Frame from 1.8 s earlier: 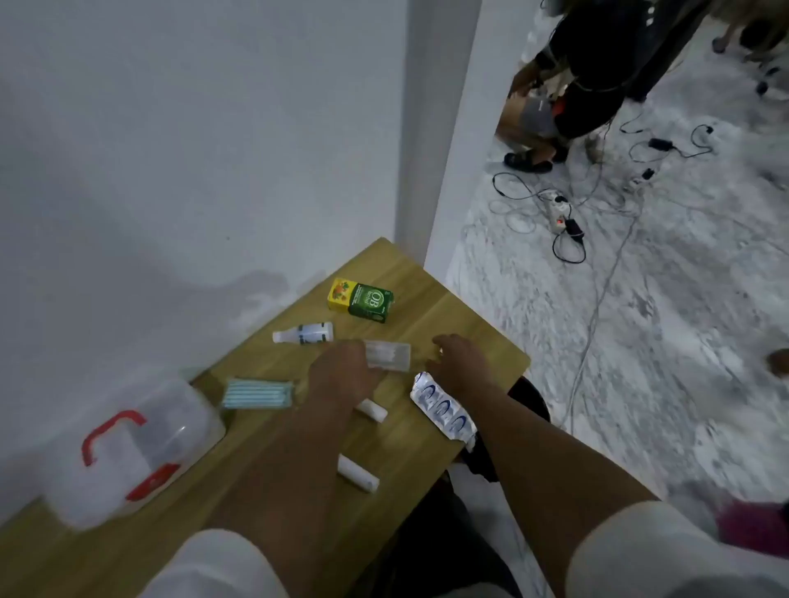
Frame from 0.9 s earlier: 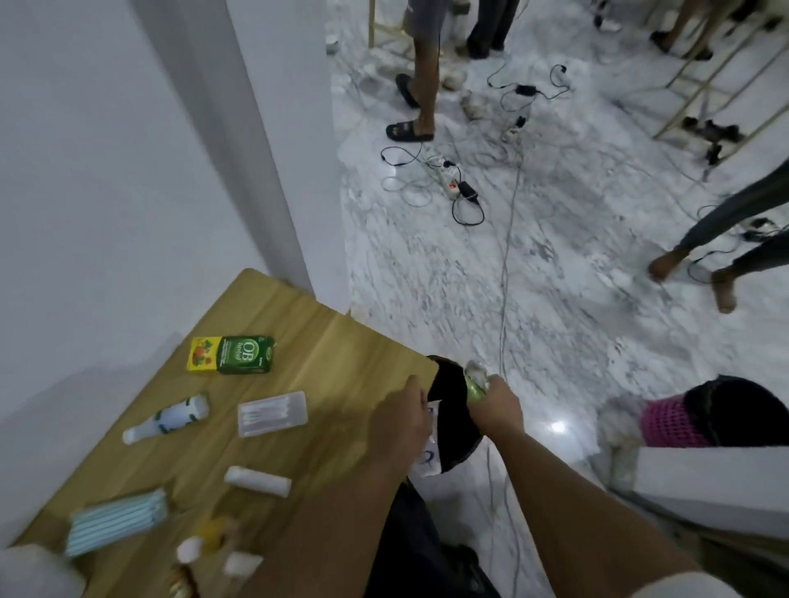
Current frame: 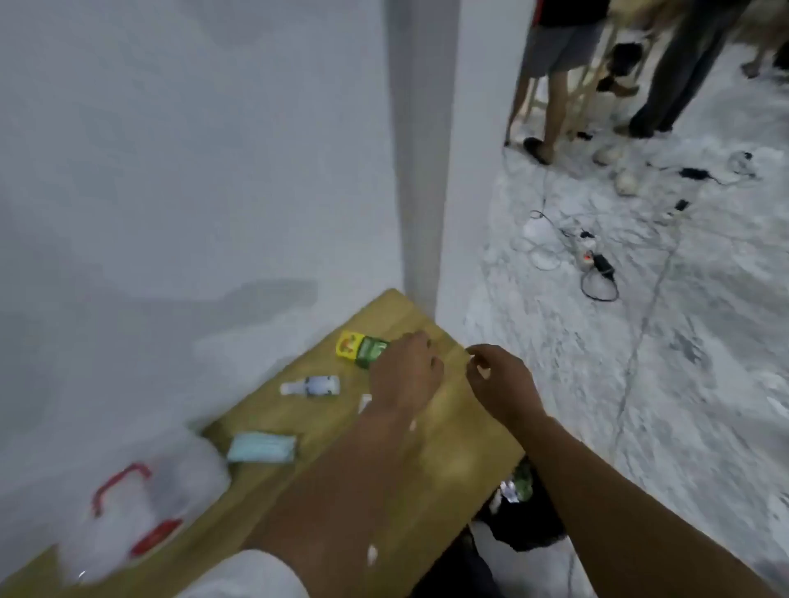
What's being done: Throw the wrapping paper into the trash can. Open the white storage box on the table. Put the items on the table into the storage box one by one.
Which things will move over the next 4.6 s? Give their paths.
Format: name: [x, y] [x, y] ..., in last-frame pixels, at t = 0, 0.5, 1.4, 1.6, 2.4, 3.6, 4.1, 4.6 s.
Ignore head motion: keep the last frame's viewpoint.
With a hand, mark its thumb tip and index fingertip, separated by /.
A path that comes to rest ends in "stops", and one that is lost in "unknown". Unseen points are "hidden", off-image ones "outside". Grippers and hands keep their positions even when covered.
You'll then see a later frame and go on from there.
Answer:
white storage box with red-handled lid: [142, 506] [174, 486] [203, 558] [200, 569] [220, 527] [217, 538] [222, 532] [221, 523]
green and yellow carton: [361, 349] [361, 349] [361, 349] [361, 349] [361, 349] [361, 373] [249, 558] [240, 575]
left hand: [436, 355]/[426, 352] [108, 525]/[73, 514] outside outside outside outside outside outside
right hand: [470, 371]/[468, 356] [152, 531]/[147, 464] outside outside [91, 481]/[147, 428] [382, 381]/[382, 357] [273, 524]/[248, 498] [255, 531]/[229, 510]

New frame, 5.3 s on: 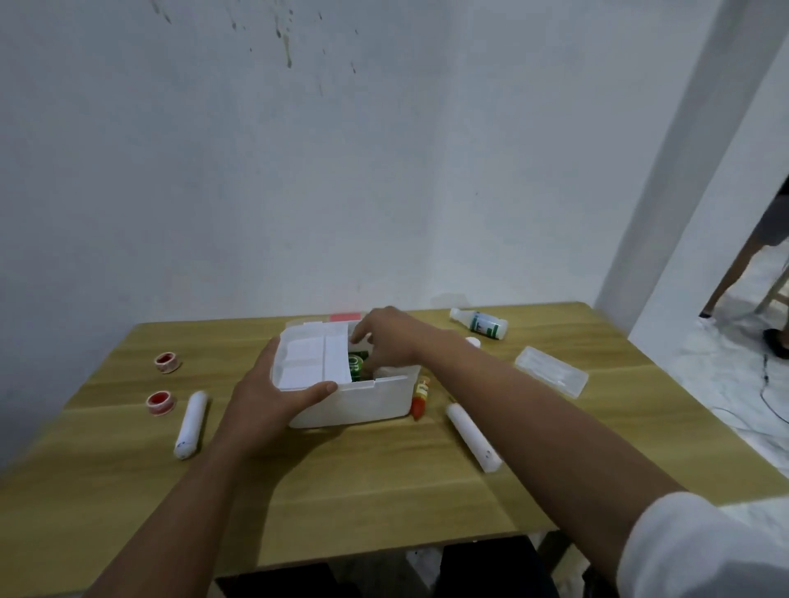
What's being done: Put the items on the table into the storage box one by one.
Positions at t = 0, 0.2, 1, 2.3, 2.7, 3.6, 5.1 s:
clear cotton swab case: [551, 371] [546, 367] [529, 351] [361, 351] stops
light blue face mask pack: [429, 341] [429, 341] [429, 341] [429, 341] [429, 341] [429, 341] [432, 318]
right hand: [363, 369]/[352, 342] [411, 302]/[408, 292] [536, 359]/[551, 343] [360, 370]/[362, 338] [362, 365]/[363, 337] [494, 321]/[490, 316] [448, 331]/[448, 314]

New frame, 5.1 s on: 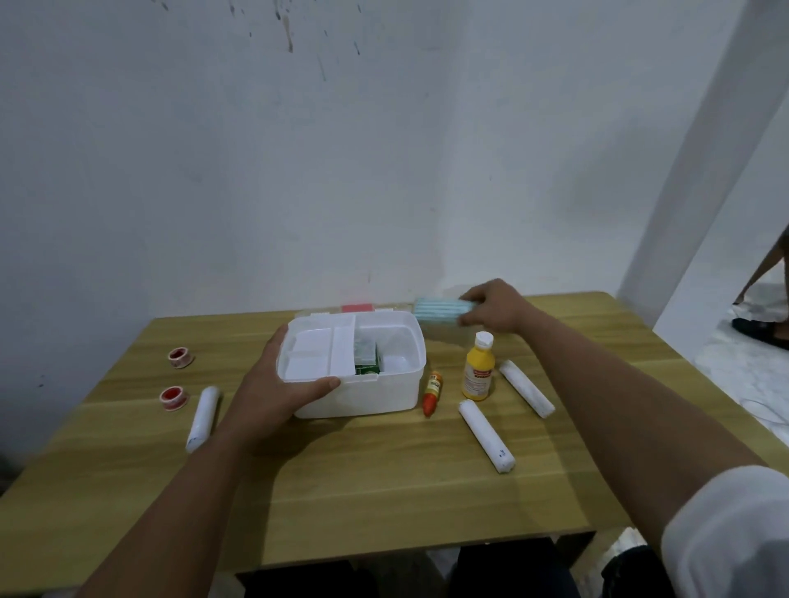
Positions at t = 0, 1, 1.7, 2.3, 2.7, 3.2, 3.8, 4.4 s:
light blue face mask pack: [444, 311] [369, 366] hidden hidden hidden hidden hidden hidden
white bottle with green label: [495, 317] [495, 317] [495, 317] [486, 319] [486, 282] [391, 324] [393, 341] [393, 341]
right hand: [460, 324]/[460, 307] [378, 370]/[376, 360] [466, 284]/[464, 286] [488, 325]/[499, 312] [472, 293]/[480, 266] [387, 337]/[382, 293] [411, 300]/[407, 291] [478, 363]/[477, 345]

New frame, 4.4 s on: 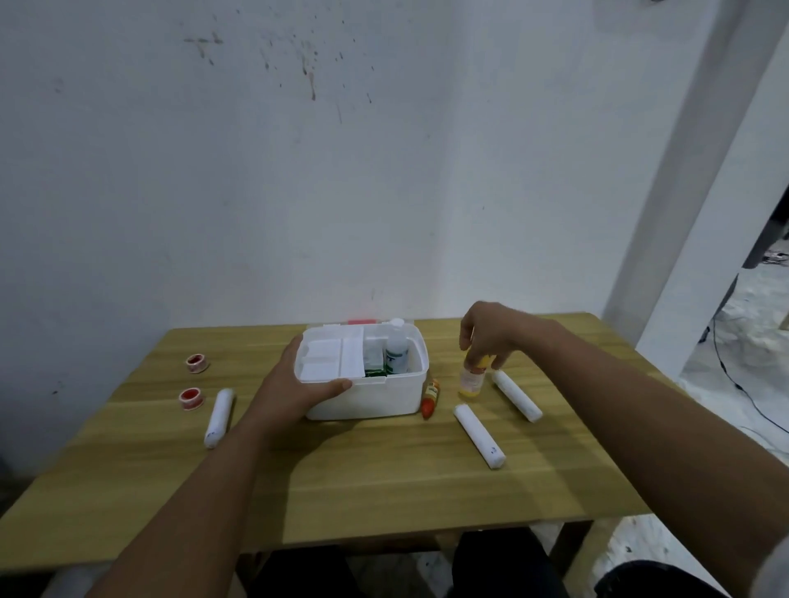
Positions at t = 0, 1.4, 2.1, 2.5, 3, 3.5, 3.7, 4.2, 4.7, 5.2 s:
yellow bottle with white cap: [475, 372] [411, 359] stops
small bottle with red cap: [430, 398] [430, 399] [424, 306] [383, 352] [392, 367] stops
white bandage roll: [480, 435] [480, 435] [480, 435] [480, 435] [480, 435] [479, 432] [487, 411] [472, 377] [419, 330] [401, 339]
white bandage roll: [518, 396] [518, 396] [518, 396] [518, 396] [518, 396] [518, 396] [506, 416] [499, 386] [430, 342] [408, 323]
right hand: [472, 369]/[472, 353] [447, 389]/[434, 383] [421, 306]/[422, 298] [381, 360]/[379, 349] [393, 325]/[392, 322] [464, 433]/[506, 405] [478, 415]/[494, 398] [461, 380]/[472, 365] [415, 327]/[405, 295] [396, 334]/[395, 315]

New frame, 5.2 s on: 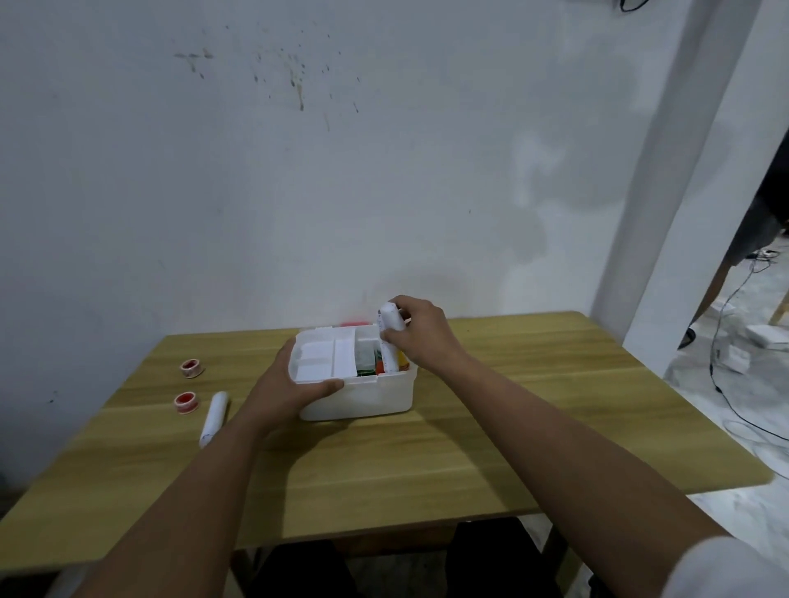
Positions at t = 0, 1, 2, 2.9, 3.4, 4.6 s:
white bandage roll: [388, 338] [388, 362] stops
white bandage roll: [397, 323] [393, 329] [411, 360] stops
white bandage roll: [215, 418] [215, 418] [215, 418] [239, 384] [252, 367] [353, 355]
left hand: [341, 382]/[311, 335] [341, 382]/[313, 335] [342, 382]/[315, 333] [263, 349]/[244, 348] [262, 357]/[241, 353] [192, 391]/[182, 393]
right hand: [384, 334]/[384, 316] [380, 347]/[388, 339] [388, 343]/[400, 323] [392, 388]/[407, 323] stops

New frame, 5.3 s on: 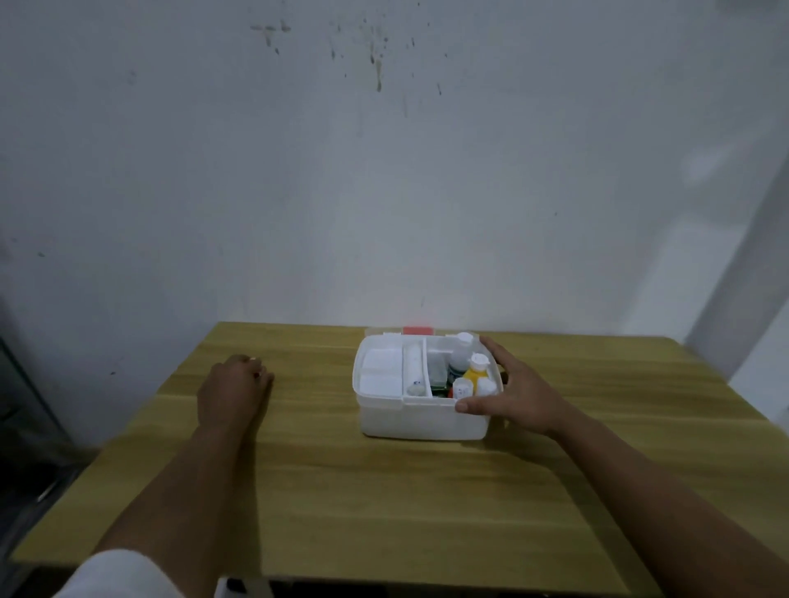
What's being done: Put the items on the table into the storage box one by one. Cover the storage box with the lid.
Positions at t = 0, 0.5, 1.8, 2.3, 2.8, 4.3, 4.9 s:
white storage box with red-handled lid: [425, 385] [428, 386] [430, 388] [429, 387] [426, 383] [437, 379] [443, 326]
red and white tape roll: [291, 370] [335, 356] hidden [374, 383] [368, 383] hidden hidden
red and white tape roll: [255, 363] [347, 349] [392, 383] [389, 377] [389, 377] hidden hidden
left hand: [264, 373]/[259, 379] [358, 351]/[351, 345] [395, 382]/[390, 382] [384, 382]/[370, 386] [364, 313]/[363, 350] [412, 409]/[391, 333] [425, 347]/[406, 290]
right hand: [460, 412]/[478, 337] [459, 411]/[476, 339] [460, 412]/[480, 340] [460, 411]/[481, 339] [478, 326]/[471, 359] [457, 414]/[484, 335] [458, 349]/[478, 292]

